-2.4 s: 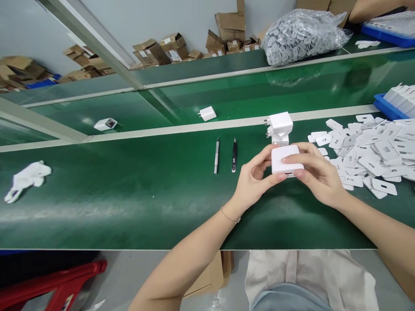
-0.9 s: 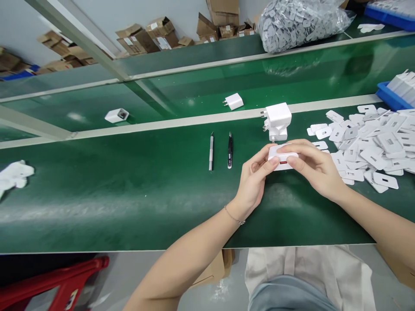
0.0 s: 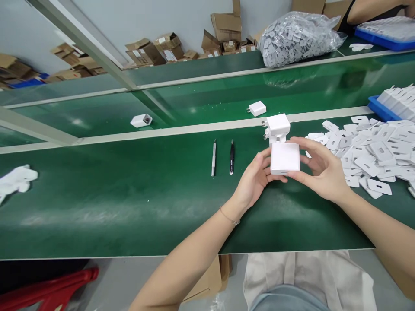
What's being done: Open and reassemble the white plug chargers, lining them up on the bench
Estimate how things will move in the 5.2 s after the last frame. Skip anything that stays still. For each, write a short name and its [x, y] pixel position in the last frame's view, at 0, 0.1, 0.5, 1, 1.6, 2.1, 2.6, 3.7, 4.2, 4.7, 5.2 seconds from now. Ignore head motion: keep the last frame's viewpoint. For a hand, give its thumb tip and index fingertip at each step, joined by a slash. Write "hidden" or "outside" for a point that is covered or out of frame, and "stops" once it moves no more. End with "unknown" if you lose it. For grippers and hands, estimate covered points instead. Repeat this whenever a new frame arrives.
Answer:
white plug charger: [285, 158] [283, 160] [277, 177] [279, 176] [280, 177] [277, 175] [247, 149] [238, 151] [243, 151] [241, 151] [245, 159]
white plug charger: [257, 108] [257, 108] [257, 108] [257, 108] [257, 108] [257, 108] [308, 105] [293, 158] stops
white slotted cover plate: [285, 173] [283, 176] hidden hidden hidden hidden [267, 179] [273, 179] [277, 187] [282, 183] [276, 181]
left hand: [264, 153]/[281, 150] [265, 151]/[284, 159] [282, 185]/[272, 176] [284, 191]/[274, 177] [284, 190]/[270, 178] [278, 183]/[272, 177] [243, 147]/[253, 150] [238, 149]/[245, 149] [245, 149]/[250, 150] [245, 152]/[246, 147] [244, 149]/[246, 149]
right hand: [287, 174]/[288, 142] [286, 177]/[285, 144] [284, 190]/[273, 177] [280, 185]/[290, 177] [287, 182]/[287, 180] [312, 97]/[298, 93] [315, 121]/[308, 111] [275, 175]/[264, 173] [266, 192]/[260, 177] [277, 186]/[276, 184] [263, 146]/[259, 149]

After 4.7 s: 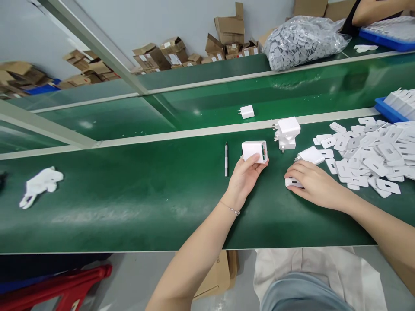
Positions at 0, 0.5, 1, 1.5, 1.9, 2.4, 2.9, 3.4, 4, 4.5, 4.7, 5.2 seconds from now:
white plug charger: [255, 152] [259, 159] [255, 152] [260, 151] [266, 159] [266, 164] stops
white plug charger: [247, 111] [247, 111] [268, 109] [312, 149] stops
white slotted cover plate: [293, 182] [288, 180] [288, 180] [288, 180] [290, 180] [290, 186] [286, 189] stops
left hand: [260, 154]/[259, 148] [259, 150]/[259, 150] [262, 149]/[257, 147] [271, 158]/[262, 148] [276, 166]/[267, 152] [274, 164]/[266, 153] [275, 169]/[255, 159] [276, 173]/[253, 166] [278, 175]/[255, 164] [276, 174]/[269, 161] stops
right hand: [289, 185]/[287, 183] [279, 148]/[273, 151] [270, 116]/[265, 108] [316, 160]/[306, 143] [296, 183]/[297, 180] [296, 185]/[295, 187] [293, 187]/[283, 188] [293, 187]/[283, 189] [293, 187]/[282, 188] [295, 182]/[285, 179] stops

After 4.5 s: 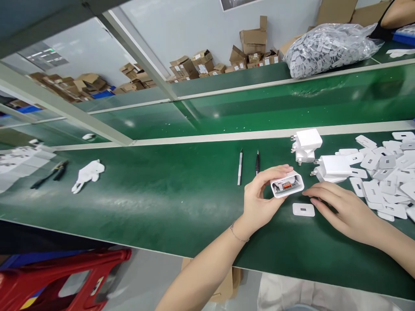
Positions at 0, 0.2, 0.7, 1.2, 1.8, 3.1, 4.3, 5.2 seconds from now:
left hand: [294, 192]/[288, 178] [295, 192]/[288, 178] [296, 194]/[286, 177] [297, 196]/[287, 176] [296, 195]/[288, 175] [297, 199]/[291, 178] stops

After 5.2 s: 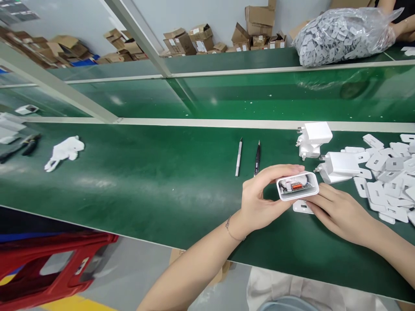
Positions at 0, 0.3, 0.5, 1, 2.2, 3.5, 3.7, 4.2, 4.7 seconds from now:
white plug charger: [297, 187] [297, 187] [297, 190] [318, 214] [280, 160] [306, 186] [307, 187] [304, 200] [312, 203]
white slotted cover plate: [303, 206] [303, 206] [303, 206] hidden [310, 206] [315, 217] stops
white slotted cover plate: hidden hidden hidden hidden hidden [377, 202] [378, 196] [332, 210] [345, 205]
left hand: [304, 199]/[304, 174] [306, 201]/[305, 176] [306, 204]/[303, 177] [327, 234]/[327, 197] [288, 157]/[276, 151] [312, 196]/[313, 180] [312, 200]/[313, 180] [311, 204]/[318, 195] [318, 213]/[321, 198]
right hand: [310, 203]/[301, 201] [310, 204]/[301, 200] [310, 203]/[302, 201] [325, 218]/[327, 197] [311, 209]/[305, 202] [373, 210]/[360, 196] [372, 206]/[362, 184] [326, 227]/[339, 194] [339, 226]/[346, 195]

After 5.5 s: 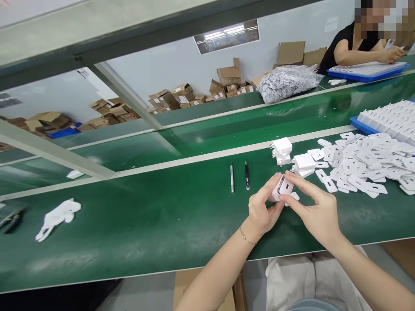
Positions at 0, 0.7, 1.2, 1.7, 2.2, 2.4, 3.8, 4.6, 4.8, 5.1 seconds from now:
white plug charger: [278, 189] [280, 190] [290, 200] [330, 205] [394, 252] [401, 258] [363, 210] [410, 264] outside [412, 260]
white slotted cover plate: [287, 187] [284, 188] [294, 199] [338, 225] [414, 295] outside [369, 228] outside outside outside
left hand: [285, 198]/[276, 187] [286, 198]/[286, 196] [291, 208]/[291, 209] [342, 240]/[316, 189] outside/[369, 219] outside/[376, 224] [377, 237]/[341, 189] unknown
right hand: [283, 195]/[282, 178] [283, 196]/[284, 175] [296, 194]/[286, 178] [335, 224]/[335, 189] [414, 293]/[410, 256] outside/[414, 269] [371, 233]/[362, 207] outside outside outside

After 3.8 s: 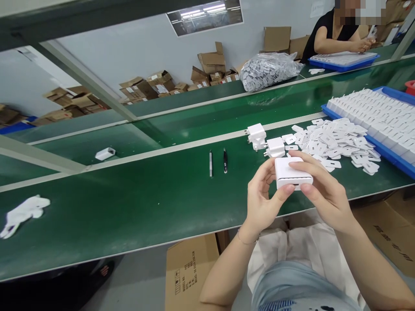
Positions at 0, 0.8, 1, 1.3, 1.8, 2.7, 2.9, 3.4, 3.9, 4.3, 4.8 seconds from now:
white plug charger: [292, 171] [302, 196] [305, 199] [302, 192] [299, 194] [290, 169] [291, 169] [293, 175] [289, 173] [291, 174] [296, 189]
white slotted cover plate: [295, 183] [304, 220] [307, 225] [302, 216] [300, 199] [297, 178] [297, 180] [295, 190] [294, 181] [297, 182] hidden
left hand: [295, 187]/[283, 158] [314, 238]/[291, 175] [315, 242]/[290, 174] [305, 231]/[289, 170] [291, 228]/[283, 172] [290, 180]/[280, 155] [290, 179]/[282, 156] [286, 187]/[282, 161] [289, 175]/[288, 168] [291, 177]/[288, 167] [295, 200]/[301, 184]
right hand: [299, 188]/[288, 167] [313, 223]/[303, 217] [319, 227]/[306, 222] [317, 221]/[303, 216] [305, 220]/[292, 207] [304, 180]/[294, 167] [301, 181]/[294, 164] [303, 190]/[290, 179] [300, 178]/[292, 175] [304, 176]/[294, 175] [300, 197]/[286, 180]

